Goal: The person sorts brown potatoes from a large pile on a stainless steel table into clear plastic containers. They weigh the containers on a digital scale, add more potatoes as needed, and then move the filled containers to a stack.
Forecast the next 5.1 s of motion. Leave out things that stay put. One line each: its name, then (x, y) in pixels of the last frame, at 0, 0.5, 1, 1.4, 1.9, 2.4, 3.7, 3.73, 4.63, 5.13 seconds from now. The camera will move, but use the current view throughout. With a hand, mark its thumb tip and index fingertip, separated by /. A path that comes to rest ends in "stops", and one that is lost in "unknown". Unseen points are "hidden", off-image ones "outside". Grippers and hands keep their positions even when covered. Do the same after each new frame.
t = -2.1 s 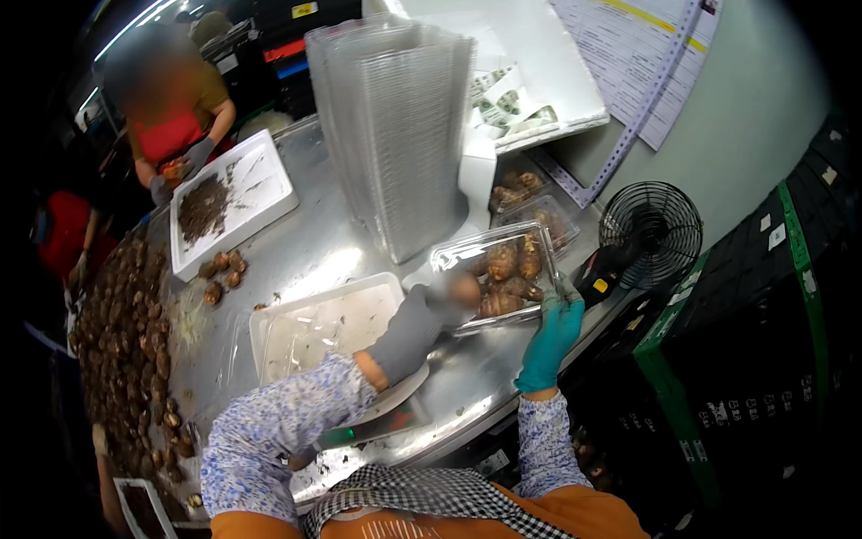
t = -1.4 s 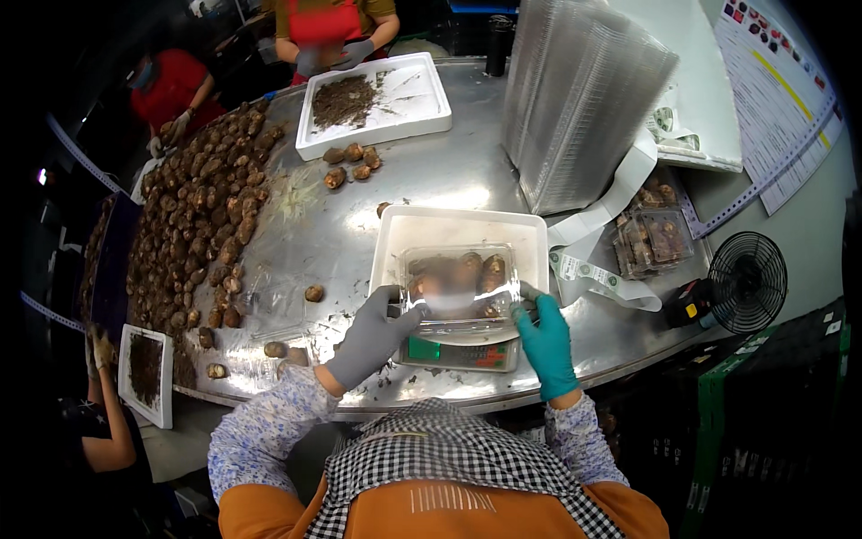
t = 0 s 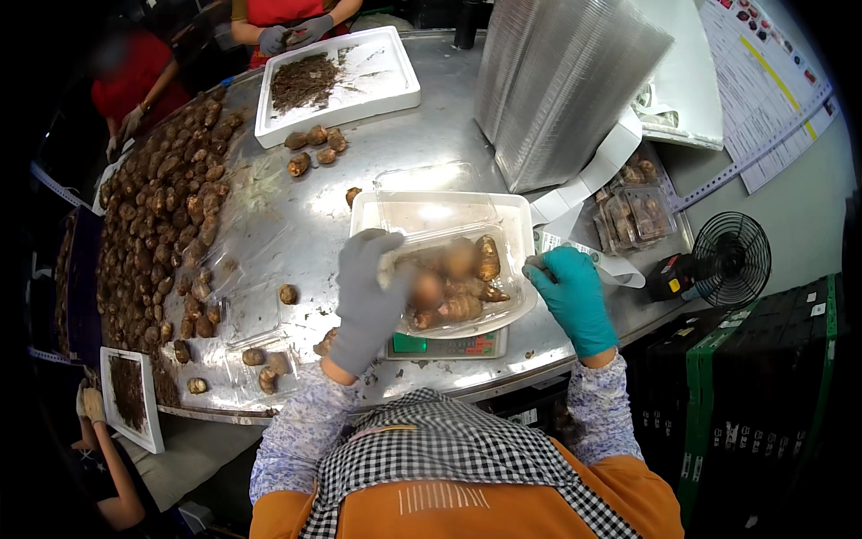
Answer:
clear plastic clamshell container of potatoes: (454, 282) (454, 282) (454, 282) (454, 282) (454, 282) (454, 282) (454, 282) (454, 282) (530, 321) (568, 510)
large elongated brown potato: hidden (460, 258) (448, 267) (447, 269) (399, 314) (352, 358) stops
left hand: (405, 268)/(394, 233) (445, 267)/(440, 240) (415, 274)/(453, 279) (417, 285)/(454, 299) (473, 288)/(450, 254) (330, 266)/(325, 241) (288, 278)/(291, 260) (290, 276)/(293, 258) (499, 351)/(513, 290) (552, 460)/(563, 449)
right hand: (528, 273)/(536, 268) (520, 267)/(519, 252) (465, 301)/(468, 246) (459, 305)/(466, 258) (531, 200)/(520, 198) (546, 190)/(505, 182) (581, 337)/(568, 322) (573, 341)/(559, 326) (536, 373)/(567, 332) (564, 527)/(573, 521)

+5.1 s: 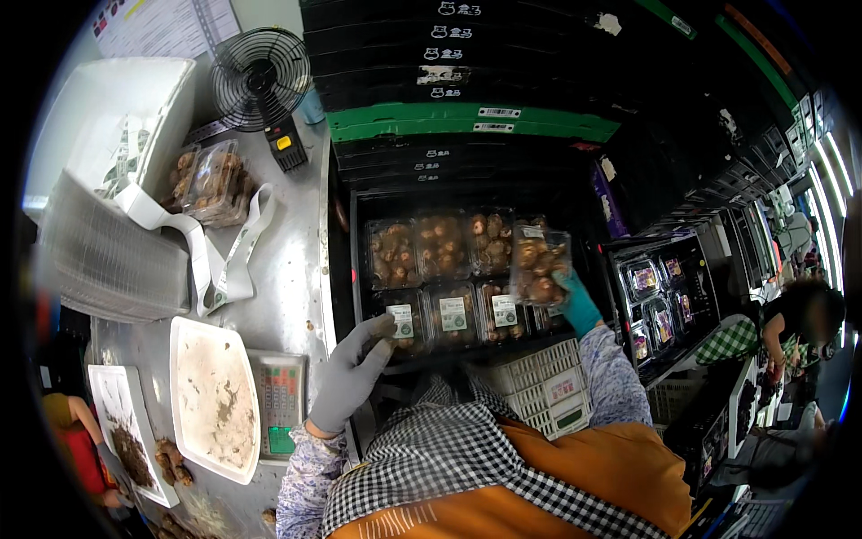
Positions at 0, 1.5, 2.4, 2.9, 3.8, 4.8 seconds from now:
clear plastic clamshell container of potatoes: (540, 267) (399, 279) hidden hidden hidden hidden
clear plastic clamshell container: hidden outside (212, 419) (206, 409) stops
curved brown potato: (300, 498) (300, 498) (300, 498) (300, 498) (300, 498) (282, 535)
left hand: (388, 343)/(391, 320) outside (264, 435)/(242, 433) outside outside outside/(270, 527)
right hand: (556, 277)/(554, 263) (387, 203)/(374, 197) (221, 410)/(182, 367) (224, 340)/(201, 331) (223, 326)/(211, 310) (319, 498)/(290, 500)

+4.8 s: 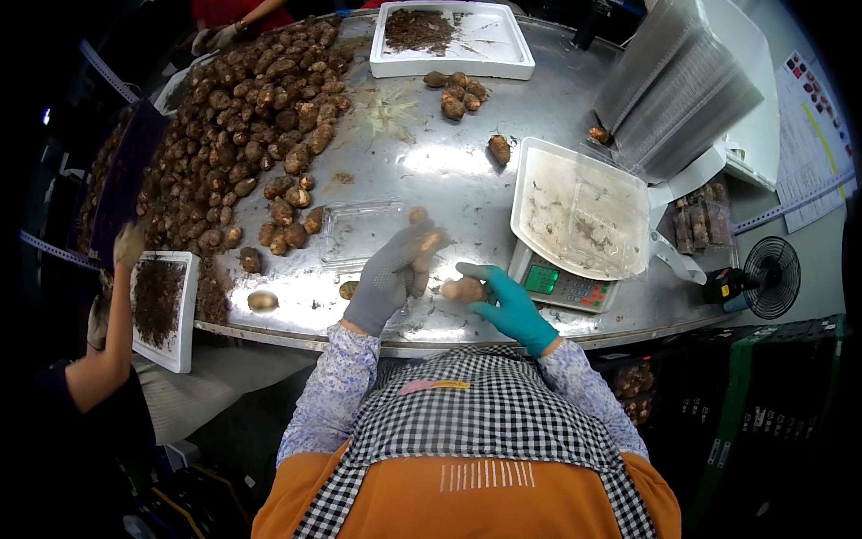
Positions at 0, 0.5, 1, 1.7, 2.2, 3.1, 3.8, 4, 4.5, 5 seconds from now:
large elongated brown potato: (465, 290) (621, 234) (606, 235) stops
curved brown potato: (428, 244) (596, 211) (573, 221) stops
tapered brown potato: (498, 150) (498, 150) (498, 150) (504, 161) (509, 172) (604, 212) stops
plump brown potato: (598, 135) (598, 135) (598, 135) (598, 135) (598, 135) hidden (634, 149) (636, 189) (594, 220) (556, 239)
left hand: (412, 244)/(430, 225) (601, 224)/(596, 194) (426, 219)/(430, 200) (499, 152)/(503, 146) (520, 175)/(520, 165) (557, 256)/(552, 242) (559, 180)/(567, 153) (591, 186)/(598, 149) (616, 221)/(610, 196) (556, 209)/(570, 213)
right hand: (474, 306)/(470, 267) (626, 246)/(638, 218) (635, 249)/(647, 229) (683, 285)/(689, 268) (642, 215)/(640, 192) (590, 133)/(586, 130) (660, 137)/(630, 122) (658, 172)/(623, 165) (625, 208)/(583, 236) (592, 240)/(552, 267)

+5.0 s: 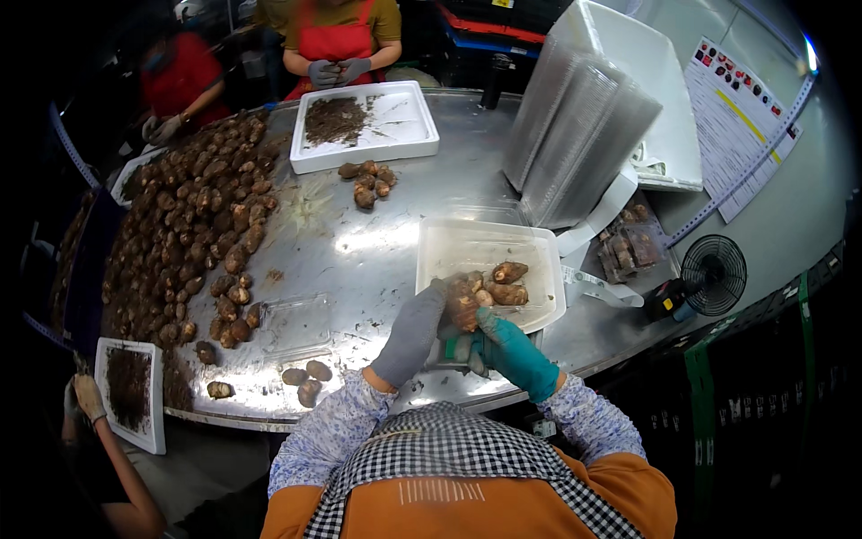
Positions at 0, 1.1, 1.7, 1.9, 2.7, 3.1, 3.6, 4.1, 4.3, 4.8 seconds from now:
plump brown potato: (462, 309) (374, 342) (318, 370) hidden hidden hidden hidden hidden hidden hidden
left hand: (443, 286)/(465, 284) (376, 363)/(361, 327) (319, 379)/(300, 361) (273, 380)/(254, 363) (310, 374)/(302, 365) (296, 393)/(289, 382) stops
right hand: (485, 305)/(453, 336) (373, 354)/(386, 344) (377, 372)/(382, 365) (365, 383)/(378, 382) (380, 374)/(395, 382) stops

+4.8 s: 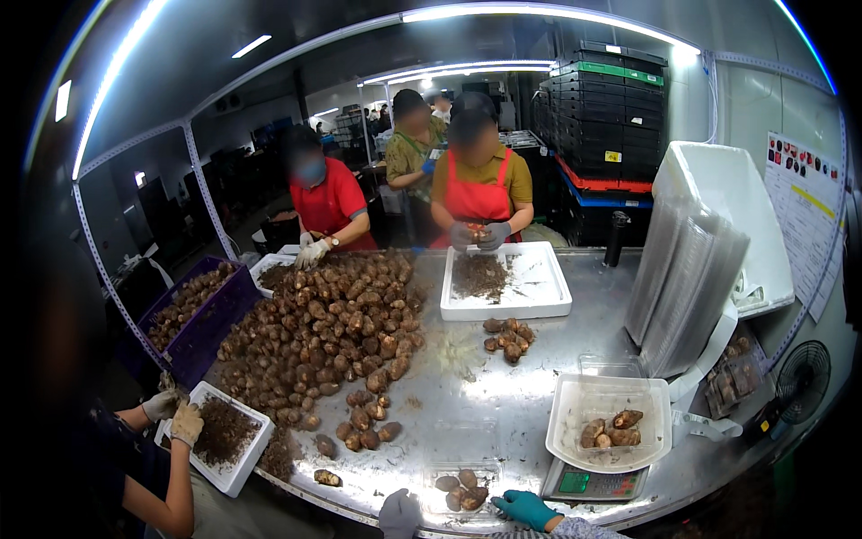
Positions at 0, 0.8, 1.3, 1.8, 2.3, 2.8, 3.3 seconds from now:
oval brown potato: hidden hidden hidden hidden hidden (512, 360) (523, 394)
left hand: (412, 499)/(404, 491) (413, 500)/(406, 492) (412, 499)/(405, 493) (406, 472)/(404, 460) (501, 351)/(496, 331) (524, 340)/(513, 333) (513, 383)/(503, 377)
right hand: (491, 501)/(503, 511) (492, 502)/(504, 509) (490, 501)/(503, 509) (492, 507)/(502, 514) (528, 467)/(525, 481) (541, 466)/(538, 475) (525, 474)/(518, 482)

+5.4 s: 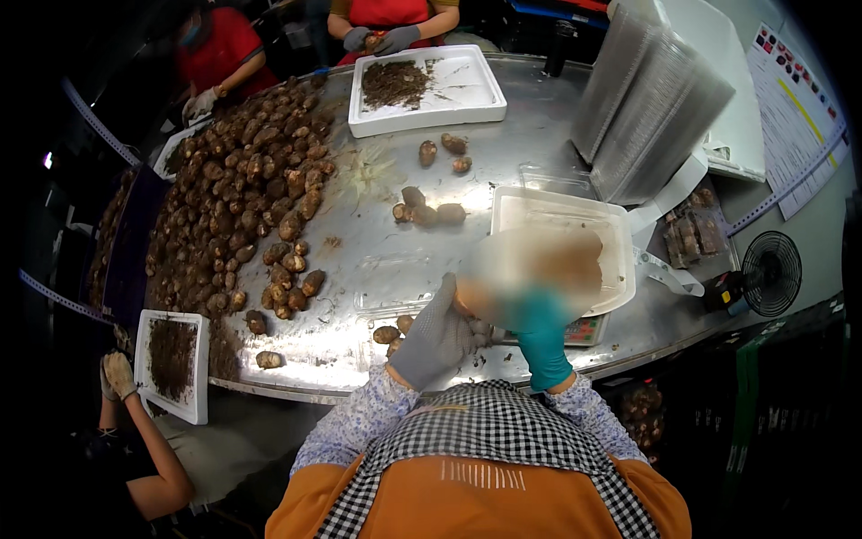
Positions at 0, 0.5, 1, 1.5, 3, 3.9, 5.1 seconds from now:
oval brown potato: (470, 296) (408, 326) (414, 321) stops
round brown potato: (424, 216) (424, 216) (424, 216) (434, 220) (459, 309) (418, 326) (421, 323)
small brown potato: (401, 213) (401, 213) (401, 213) (401, 213) (401, 213) (401, 213) (405, 249)
dark oval brown potato: (414, 197) (414, 197) (414, 197) (414, 197) (414, 197) (414, 197) (415, 216)
left hand: (447, 281)/(484, 291) (414, 329)/(405, 305) (413, 264)/(412, 252) (435, 241)/(431, 214) (415, 313)/(417, 291) (397, 334)/(405, 329) (398, 210)/(421, 208)
right hand: (509, 300)/(508, 302) (469, 334)/(466, 337) (462, 336)/(458, 337) (462, 328)/(457, 326) (476, 303)/(447, 319) (430, 328)/(433, 370) (458, 299)/(445, 307)

